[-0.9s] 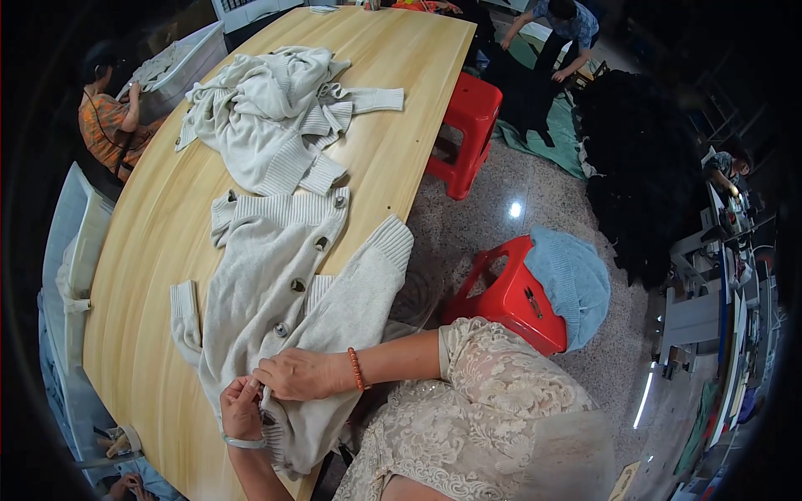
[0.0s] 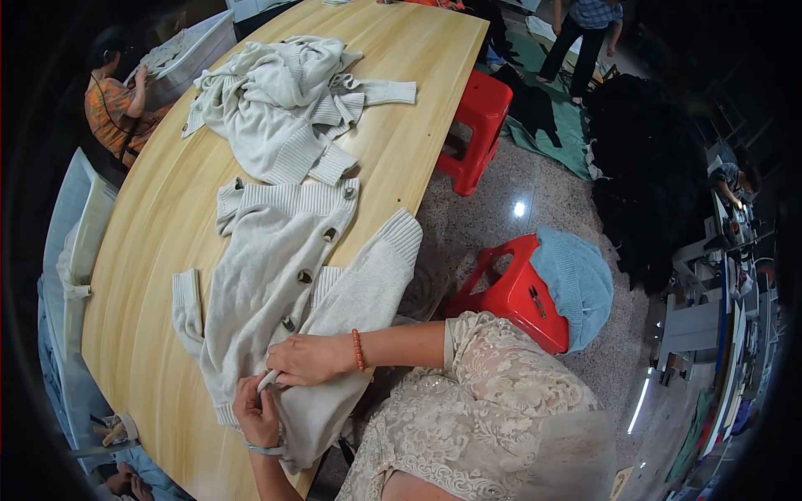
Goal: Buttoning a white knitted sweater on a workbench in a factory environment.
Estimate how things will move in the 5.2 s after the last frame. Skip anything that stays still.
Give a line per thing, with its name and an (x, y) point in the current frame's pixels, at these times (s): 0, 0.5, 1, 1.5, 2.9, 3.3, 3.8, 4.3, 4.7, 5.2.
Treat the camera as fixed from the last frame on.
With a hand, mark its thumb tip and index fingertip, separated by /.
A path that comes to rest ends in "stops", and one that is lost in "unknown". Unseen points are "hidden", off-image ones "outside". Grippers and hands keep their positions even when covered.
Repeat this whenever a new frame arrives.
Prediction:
white knitted cardigan with dark buttons: (286, 311) (277, 300) (279, 298) (278, 302) (284, 347) (275, 347) (276, 341) (281, 323) (284, 320) (283, 328)
left hand: (267, 391)/(266, 375) (259, 383)/(263, 377) (259, 381)/(264, 377) (261, 387)/(264, 380) (276, 397)/(265, 396) (297, 355)/(292, 347) (310, 336)/(305, 338) (281, 357)/(280, 353) (283, 370)/(280, 359) (283, 377)/(283, 370)
right hand: (284, 380)/(285, 370) (287, 379)/(287, 374) (286, 378)/(286, 373) (288, 380)/(288, 378) (319, 350)/(314, 343) (315, 356)/(308, 350) (319, 353)/(310, 347) (304, 373)/(294, 354) (300, 364)/(288, 351) (305, 367)/(297, 361)

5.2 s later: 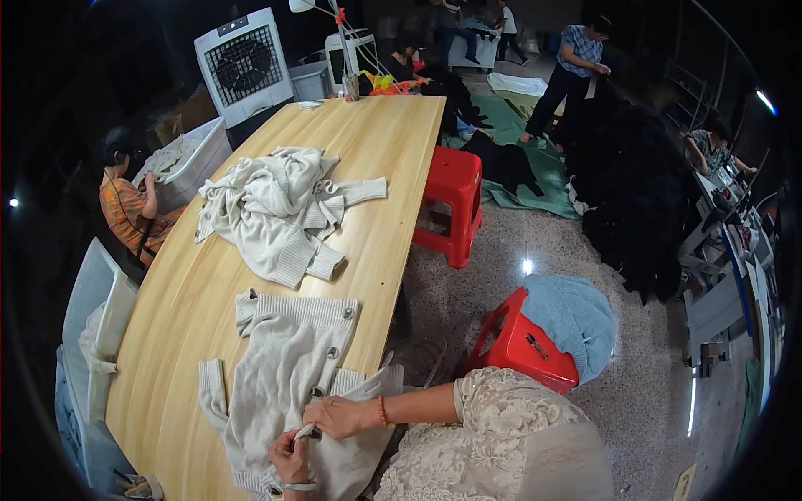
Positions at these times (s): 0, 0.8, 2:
left hand: (301, 436)/(301, 431) (319, 398)/(316, 388) (335, 400)/(329, 389)
right hand: (319, 427)/(312, 422) (346, 408)/(342, 399) (347, 396)/(333, 387)

